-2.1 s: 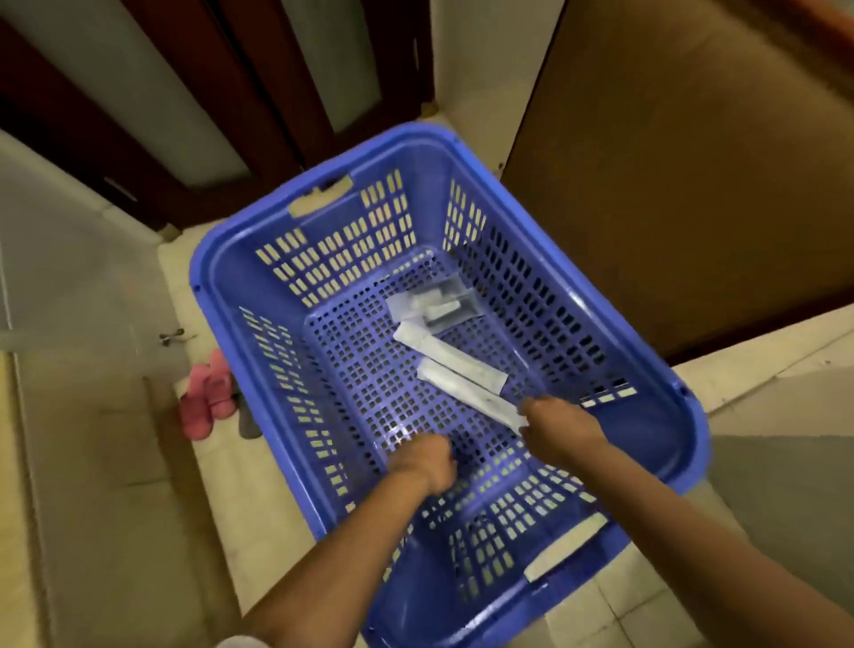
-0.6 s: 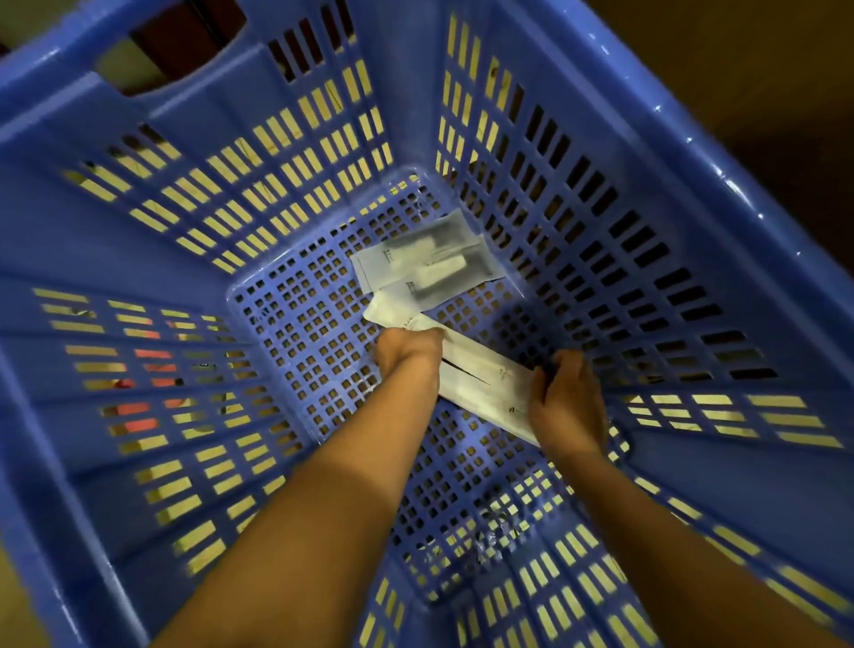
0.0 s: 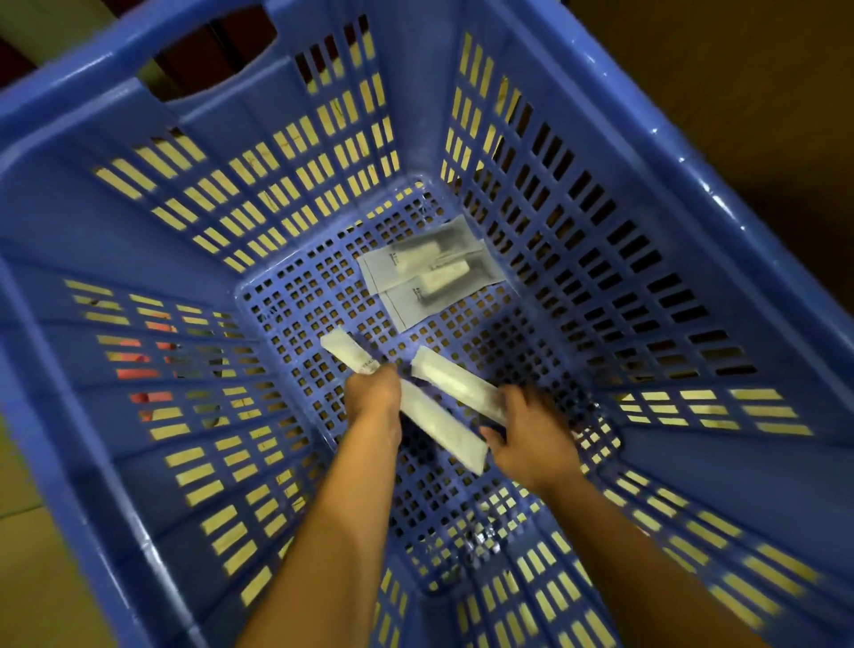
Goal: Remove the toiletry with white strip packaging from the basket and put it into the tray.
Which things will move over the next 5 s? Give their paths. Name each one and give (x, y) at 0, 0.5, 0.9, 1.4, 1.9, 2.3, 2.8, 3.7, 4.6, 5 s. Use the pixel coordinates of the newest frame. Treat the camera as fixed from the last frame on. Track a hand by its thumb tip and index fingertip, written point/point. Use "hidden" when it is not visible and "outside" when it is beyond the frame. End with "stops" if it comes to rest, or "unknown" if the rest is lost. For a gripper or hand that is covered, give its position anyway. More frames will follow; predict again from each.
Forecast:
long white toiletry packet: (406, 401) (447, 441) (470, 630) hidden hidden hidden hidden hidden hidden hidden
long white toiletry packet: (480, 393) (483, 394) (571, 428) hidden hidden hidden hidden hidden hidden hidden
left hand: (387, 363)/(378, 371) (439, 391)/(438, 397) (472, 425)/(474, 435) unknown
right hand: (483, 420)/(500, 394) (511, 414)/(504, 385) (606, 453)/(549, 400) unknown

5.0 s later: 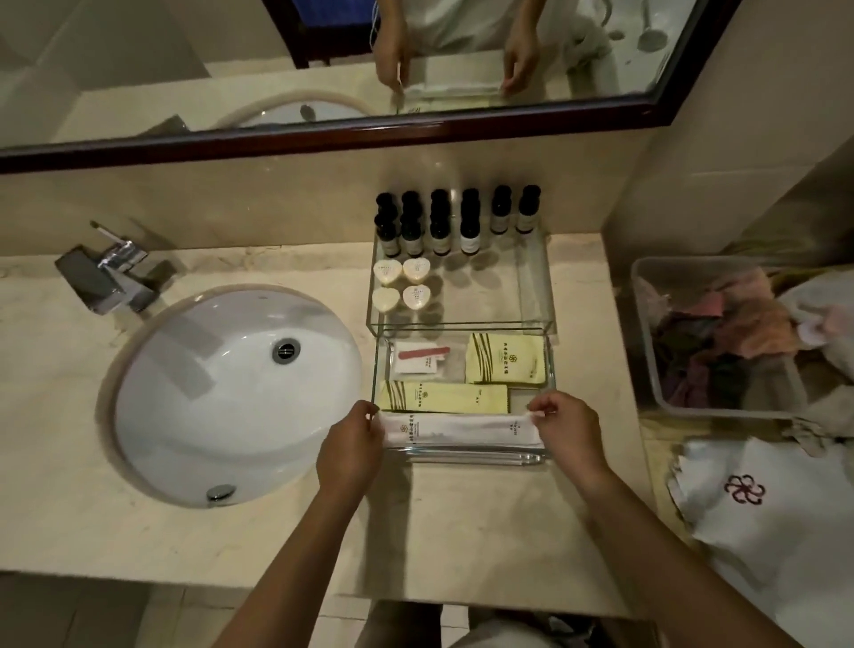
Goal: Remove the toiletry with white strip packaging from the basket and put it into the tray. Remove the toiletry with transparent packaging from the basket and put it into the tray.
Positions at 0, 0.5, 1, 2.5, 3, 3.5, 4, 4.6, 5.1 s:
left hand: (372, 414)/(371, 404) (409, 422)/(416, 399) (410, 431)/(410, 412) (394, 470)/(409, 434) (390, 472)/(404, 423) (381, 453)/(382, 412) (331, 466)/(328, 431) outside outside
right hand: (536, 410)/(522, 403) (501, 430)/(492, 396) (492, 441)/(490, 416) (509, 450)/(500, 418) (504, 442)/(497, 403) (509, 396)/(504, 374) (442, 433)/(436, 405) outside outside

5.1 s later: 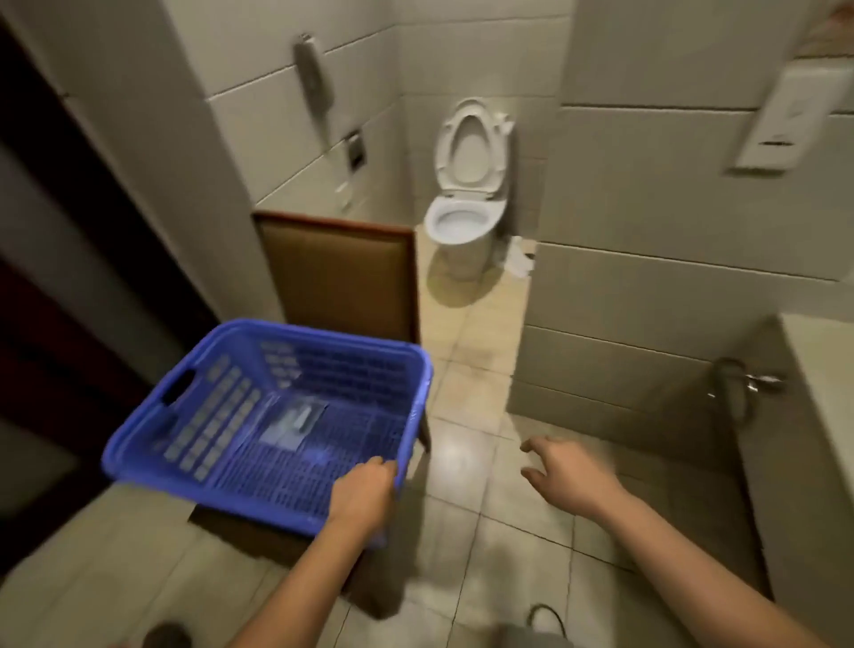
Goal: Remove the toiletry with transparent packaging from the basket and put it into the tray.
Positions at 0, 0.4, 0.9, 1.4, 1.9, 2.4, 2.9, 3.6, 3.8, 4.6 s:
translucent razor kit packet: (304, 424) (304, 424) (304, 424) (304, 424) (304, 424) (304, 424) (304, 424) (301, 422) (301, 422) (349, 428)
left hand: (387, 483)/(388, 474) (309, 480)/(309, 483) (260, 384)/(265, 389) (233, 396)/(238, 399) (255, 452)/(257, 456) (279, 452)/(277, 455) (289, 439)/(286, 421) (288, 429)/(295, 434) (290, 425)/(296, 419) (292, 416)/(289, 418)
right hand: (521, 460)/(519, 437) (428, 398)/(419, 388) (363, 303)/(353, 294) (324, 319)/(317, 312) (321, 386)/(317, 383) (334, 416)/(333, 418) (328, 419)/(327, 423) (323, 422)/(323, 429) (313, 410)/(314, 416) (337, 421)/(337, 423)

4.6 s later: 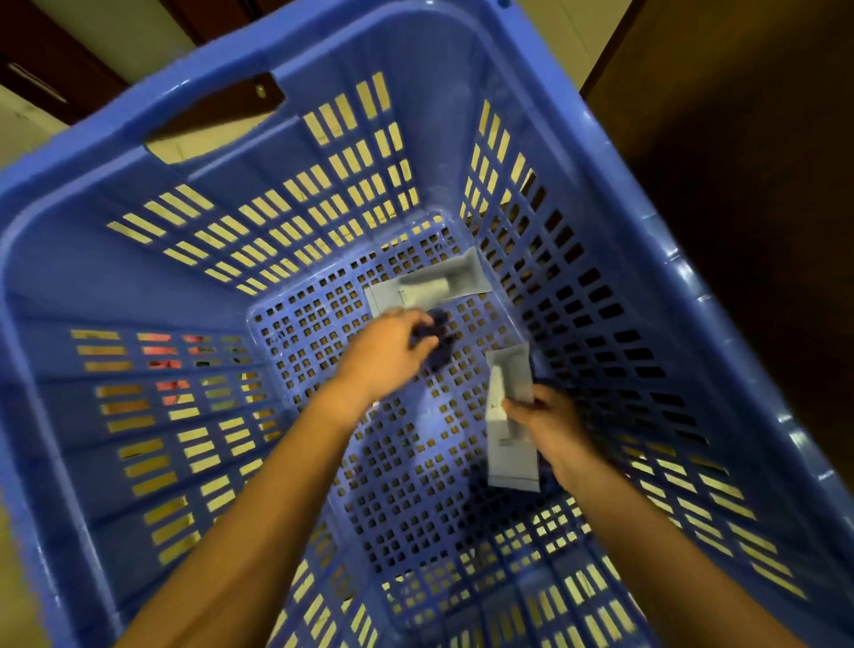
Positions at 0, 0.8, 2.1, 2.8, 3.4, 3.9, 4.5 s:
translucent razor kit packet: (427, 287) (437, 316) hidden hidden hidden hidden hidden
left hand: (435, 335)/(433, 318) (446, 315)/(426, 319) unknown

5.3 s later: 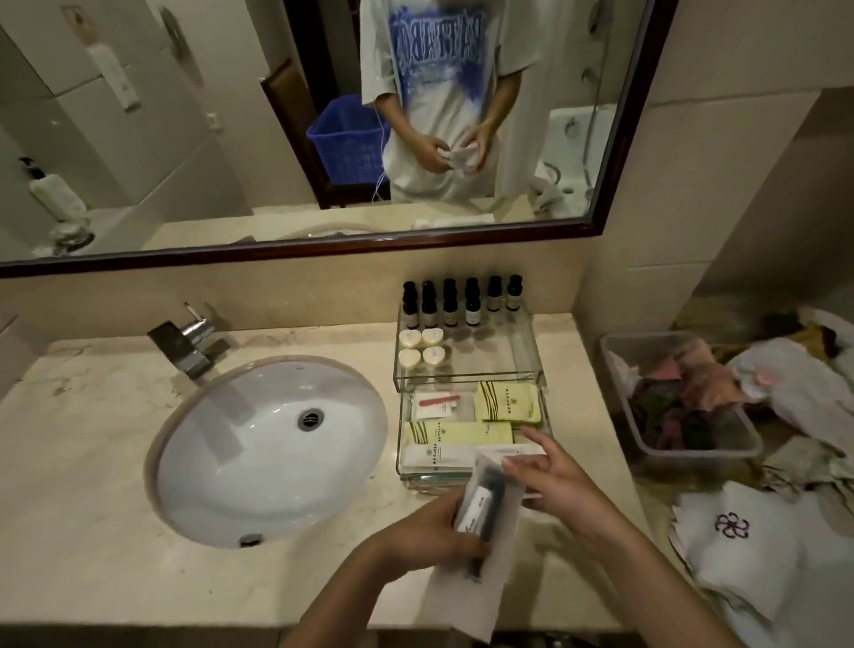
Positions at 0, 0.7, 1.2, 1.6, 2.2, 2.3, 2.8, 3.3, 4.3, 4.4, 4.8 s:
clear acrylic drawer tray: (472, 430) (472, 430) (473, 431) (472, 433) (473, 429) (473, 426) (474, 411) (469, 407) stops
small yellow striped packet: (507, 402) (507, 402) (507, 402) (507, 402) (507, 402) (507, 402) (507, 402) (507, 402) (500, 381) stops
left hand: (493, 544)/(500, 497) (459, 531)/(449, 514) (409, 433)/(392, 442) (408, 440)/(405, 445) (409, 435)/(408, 434) (408, 431)/(404, 431) (412, 422)/(408, 423) (410, 413)/(403, 416) (492, 406)/(482, 376) stops
right hand: (497, 460)/(510, 426) (498, 519)/(505, 509) (537, 444)/(548, 438) (530, 441)/(548, 447) (532, 448)/(544, 442) (530, 445)/(540, 439) (533, 422)/(542, 415) (527, 412)/(540, 415) (503, 396)/(512, 377) (503, 403)/(513, 376) (515, 408)/(519, 378)

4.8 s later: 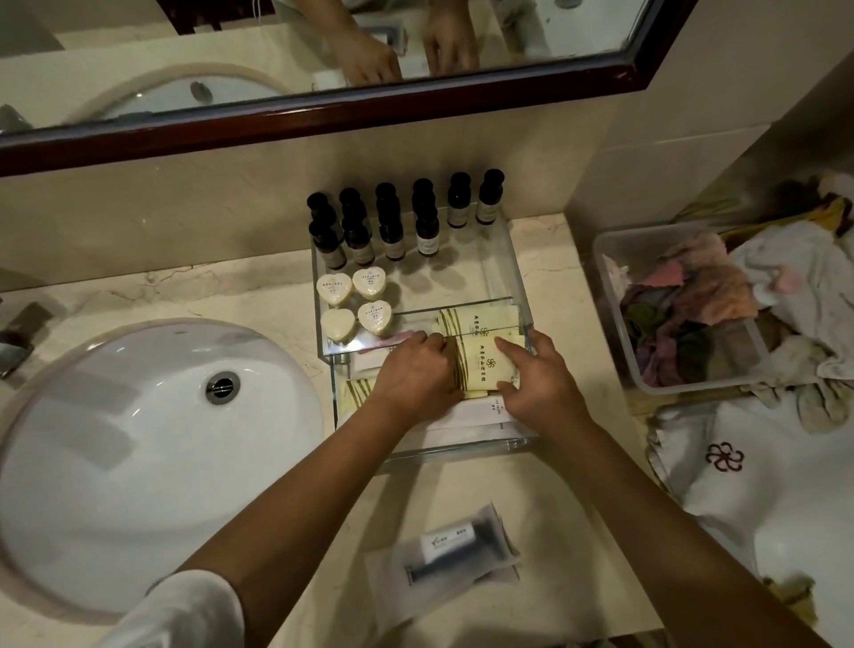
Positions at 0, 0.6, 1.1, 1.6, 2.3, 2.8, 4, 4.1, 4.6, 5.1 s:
clear acrylic drawer tray: (432, 385) (432, 385) (432, 385) (432, 385) (433, 370) (427, 349) (422, 331) (422, 331) (421, 324) (420, 307)
small yellow striped packet: (483, 359) (479, 335) (477, 325) (448, 323) stops
left hand: (469, 380)/(455, 335) (467, 356)/(447, 347) (442, 389)/(435, 372) (340, 385)/(327, 375) (358, 420)/(355, 410) (356, 396)/(349, 385) (354, 381)/(346, 372) (353, 379)/(343, 371) (351, 369)/(339, 361) (355, 360)/(350, 375)
right hand: (498, 380)/(500, 332) (510, 362)/(512, 326) (505, 351)/(520, 335) (540, 378)/(543, 393) (517, 390)/(521, 383) (508, 343)/(516, 371) (501, 347)/(507, 343) (502, 344)/(507, 342) (483, 355)/(503, 332) (484, 334)/(525, 332)

